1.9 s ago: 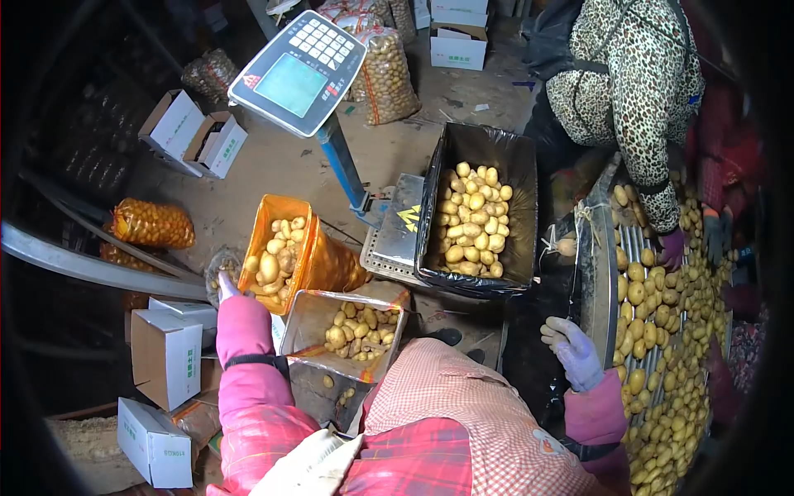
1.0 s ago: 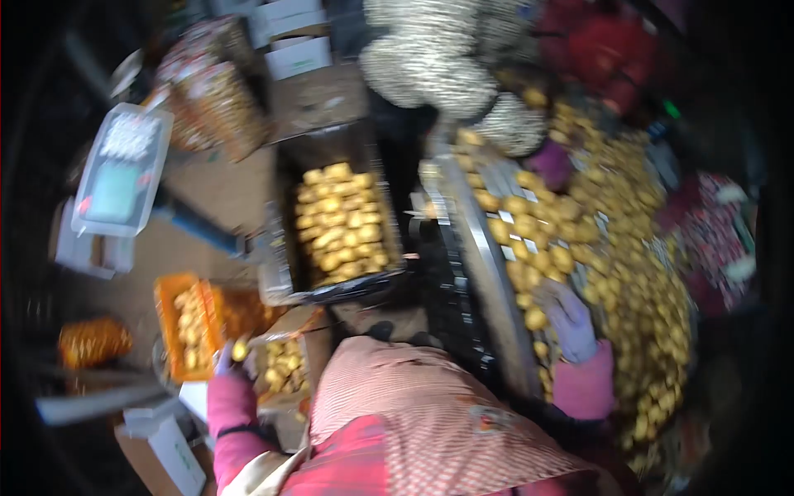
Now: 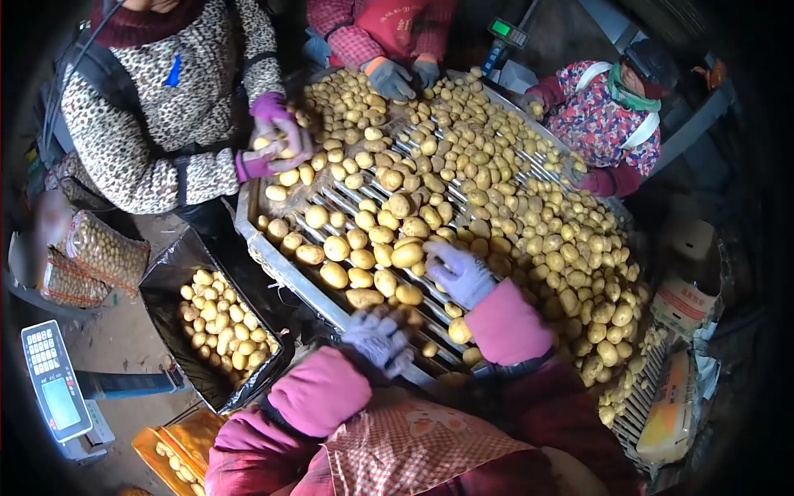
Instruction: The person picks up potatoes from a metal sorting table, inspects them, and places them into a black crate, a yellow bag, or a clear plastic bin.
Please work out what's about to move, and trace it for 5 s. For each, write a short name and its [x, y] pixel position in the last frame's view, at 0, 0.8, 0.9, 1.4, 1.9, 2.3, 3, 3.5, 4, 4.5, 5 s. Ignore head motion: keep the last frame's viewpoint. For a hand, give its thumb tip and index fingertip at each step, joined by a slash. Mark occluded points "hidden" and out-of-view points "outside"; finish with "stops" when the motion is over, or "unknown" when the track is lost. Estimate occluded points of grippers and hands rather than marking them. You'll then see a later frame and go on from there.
large blemished potato: [407, 254] [360, 283] [341, 288] [314, 296] [302, 316] [323, 337] [277, 345] [216, 451] hidden hidden hidden
round yellow potato: hidden hidden [369, 224] [344, 232] [285, 345] [306, 369] [276, 380] [234, 468] hidden hidden hidden
large oval yellow potato: hidden hidden hidden hidden hidden hidden hidden hidden hidden [358, 286] [385, 307]
left hand: [407, 355]/[412, 330] [334, 270]/[363, 267] [317, 277]/[348, 267] [267, 286]/[315, 270] [276, 314]/[302, 297] [300, 332]/[330, 319] [254, 347]/[277, 322] [209, 450]/[225, 441] [243, 482]/[230, 476] [270, 330]/[294, 304] [366, 285]/[395, 282]
right hand: [424, 269]/[423, 250] [375, 243]/[372, 235] [363, 238]/[363, 226] [330, 241]/[333, 223] [393, 326]/[381, 305] [400, 243]/[397, 222] [385, 252]/[385, 223] [396, 247]/[391, 218] [391, 251]/[392, 226] [380, 269]/[371, 247] [408, 274]/[401, 245]

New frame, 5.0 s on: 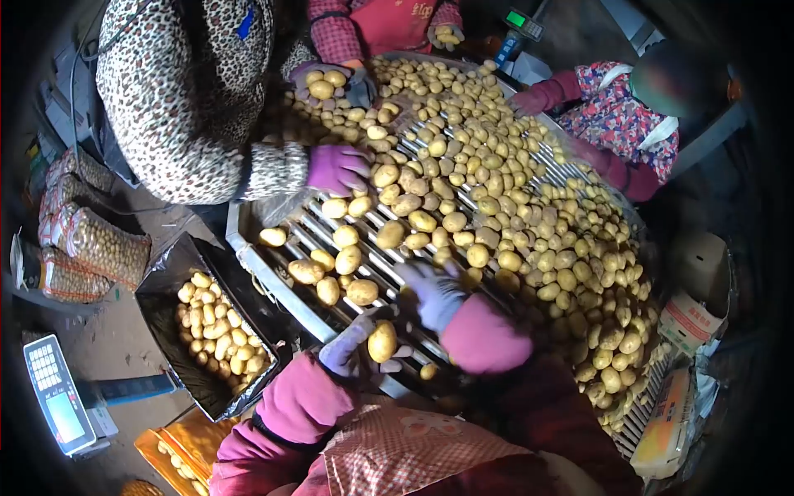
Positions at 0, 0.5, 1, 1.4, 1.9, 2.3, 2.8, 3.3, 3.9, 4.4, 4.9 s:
large oval yellow potato: [382, 341] [379, 331] [390, 324] [377, 349] [356, 333] [315, 315] [309, 325] [279, 378] [225, 443] [223, 453] hidden
oblong yellow potato: hidden hidden [412, 185] [416, 190] [368, 298] [307, 284] [303, 290] [261, 335] [198, 420] [202, 437] [193, 442]
yellow potato: hidden hidden hidden [363, 221] [363, 221] [351, 268] [338, 306] [309, 358] [240, 427] [230, 436] hidden
yellow potato: hidden hidden hidden hidden [377, 201] [377, 201] [356, 223] [312, 312] [240, 377] [209, 424] hidden
left hand: [361, 321]/[395, 312] [365, 318]/[390, 303] [378, 308]/[405, 296] [371, 315]/[390, 321] [346, 289]/[381, 290] [286, 276]/[338, 265] [275, 282]/[321, 265] [233, 333]/[293, 303] [179, 420]/[204, 391] [187, 438]/[201, 419] [174, 440]/[186, 422]
right hand: [410, 295]/[403, 263] [419, 220]/[430, 185] [423, 192]/[425, 175] [419, 205]/[428, 187] [390, 250]/[380, 222] [363, 248]/[357, 224] [351, 227]/[344, 210] [311, 316]/[292, 297] [246, 394]/[229, 366] [289, 396]/[280, 382] [294, 390]/[287, 379]

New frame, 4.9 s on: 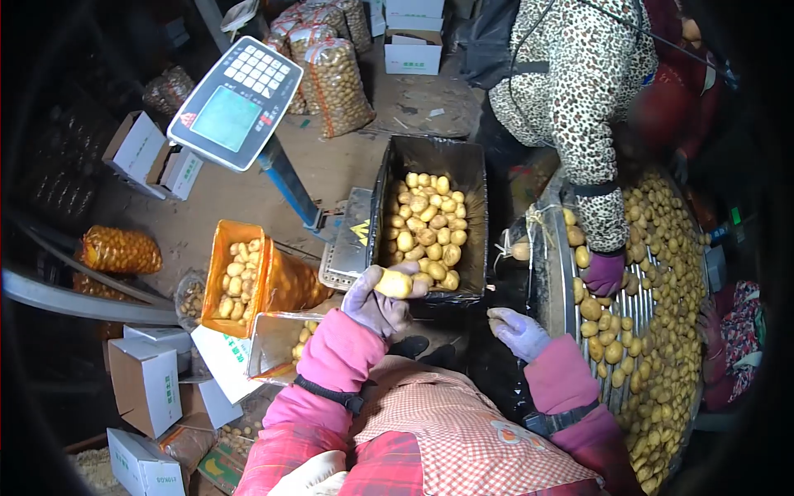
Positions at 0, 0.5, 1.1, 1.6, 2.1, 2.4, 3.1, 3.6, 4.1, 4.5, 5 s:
oblong yellow potato: [393, 284] [292, 309] hidden hidden hidden hidden hidden hidden hidden hidden hidden
oval yellow potato: hidden hidden hidden hidden hidden hidden [644, 303] [639, 298] [619, 293] [620, 295] [576, 291]
large round yellow potato: hidden hidden hidden hidden [645, 298] [642, 293] [669, 322] [678, 326] [633, 330] [634, 334] [592, 330]
left hand: [367, 263]/[413, 263] [273, 304]/[295, 305] [383, 303]/[387, 292] [568, 379]/[576, 366] [603, 329]/[608, 327] [599, 318]/[598, 310] [649, 290]/[649, 290] [635, 278]/[647, 299] [614, 270]/[630, 286] [612, 265]/[630, 290] [562, 264]/[590, 281]
right hand: [493, 326]/[490, 314] [493, 328]/[487, 315] [592, 377]/[617, 355] [626, 319]/[634, 306] [634, 358]/[643, 346] [625, 304]/[633, 287] [668, 327]/[659, 305] [655, 336]/[668, 306] [589, 437]/[612, 412] [615, 362]/[626, 348] [579, 378]/[577, 373]

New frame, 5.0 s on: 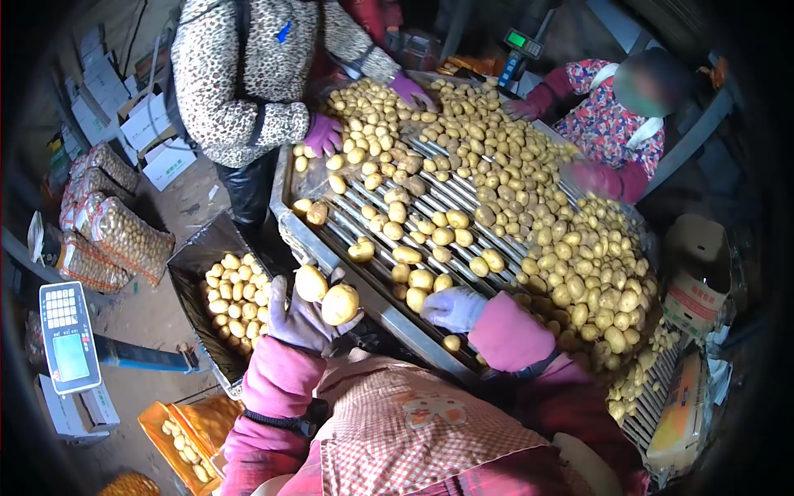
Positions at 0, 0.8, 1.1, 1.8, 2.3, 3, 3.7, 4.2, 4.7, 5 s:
oval yellow potato: [310, 283] [266, 330] [241, 348] hidden hidden hidden hidden hidden hidden hidden
large round yellow potato: [340, 304] [287, 357] [261, 370] [252, 362] [217, 427] [262, 450] hidden hidden hidden hidden
yellow potato: [417, 299] [406, 289] [418, 291] [309, 287] hidden hidden hidden hidden hidden hidden
left hand: [272, 280]/[320, 261] [244, 337]/[269, 301] [225, 354]/[246, 332] [232, 343]/[252, 338] [203, 417]/[219, 405] [249, 446]/[251, 440] [195, 349]/[207, 344] [420, 309]/[420, 284] [418, 294]/[411, 268] [418, 292]/[414, 266]
right hand: [428, 316]/[426, 311] [409, 303]/[410, 277] [414, 298]/[418, 285] [312, 266]/[299, 282] [331, 299]/[321, 266] [330, 295]/[320, 268] [363, 295]/[363, 266] [474, 270]/[495, 247] [533, 204]/[545, 203] [498, 204]/[506, 193]

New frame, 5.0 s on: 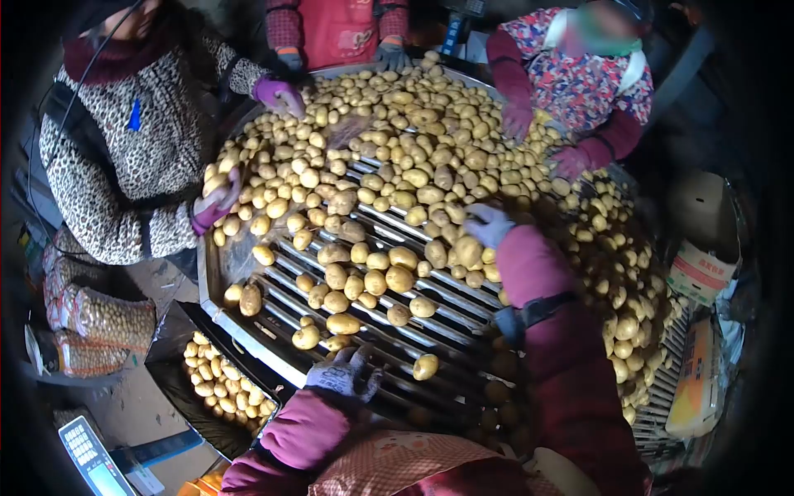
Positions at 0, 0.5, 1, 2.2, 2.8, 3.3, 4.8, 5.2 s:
large tan potato: hidden [437, 357] [437, 357] [369, 412] [321, 436] [281, 432] [243, 442] [200, 467]
rough blemished potato: hidden hidden hidden hidden [347, 371] [287, 367] [280, 380] [233, 406]
oblong yellow potato: hidden hidden hidden [334, 332] [334, 332] [325, 373] [315, 380] [258, 395]
round yellow potato: hidden hidden hidden hidden hidden hidden [366, 286] [288, 334]
left hand: [377, 378]/[367, 347] [376, 378]/[365, 346] [378, 378]/[364, 348] [345, 357]/[377, 346] [316, 356]/[350, 349] [266, 348]/[309, 339] [257, 360]/[299, 350] [209, 392]/[241, 380]
right hand: [462, 225]/[471, 206] [474, 235]/[481, 212] [419, 320]/[416, 284] [428, 345]/[429, 317] [365, 318]/[350, 301] [402, 289]/[401, 267] [352, 296]/[370, 270] [298, 302]/[270, 337]

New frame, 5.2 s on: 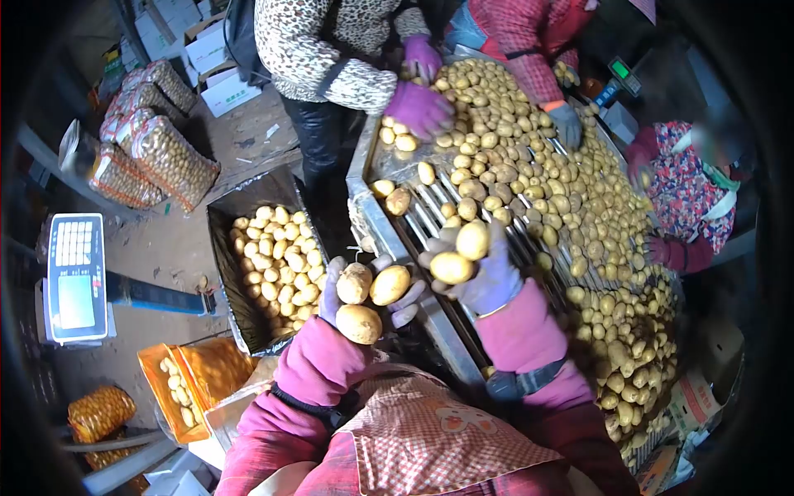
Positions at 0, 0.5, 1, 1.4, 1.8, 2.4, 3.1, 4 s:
large tan potato: [359, 324] [280, 365] [273, 372] [256, 355] [250, 352] [173, 417] hidden hidden
rough blemished potato: [354, 283] [260, 328] [262, 339] [259, 331] [258, 329] [173, 404] hidden hidden
oblong yellow potato: [390, 284] [295, 324] [300, 332] [265, 299] hidden hidden hidden hidden
round yellow potato: [473, 239] [332, 303] [324, 315] hidden hidden hidden hidden hidden
oval yellow potato: [450, 267] [340, 334] [333, 342] hidden hidden hidden hidden hidden
left hand: [331, 257]/[387, 260] [240, 307]/[288, 303] [237, 321]/[273, 313] [226, 326]/[250, 308] [227, 331]/[245, 309] [154, 413]/[166, 405] [374, 322]/[373, 295] [464, 292]/[467, 262]
right hand: [506, 218]/[447, 235] [348, 284]/[318, 306] [336, 292]/[304, 322] [315, 268]/[313, 259] [305, 281]/[302, 283] [301, 288]/[301, 290] [506, 253]/[493, 247] [494, 268]/[508, 245]

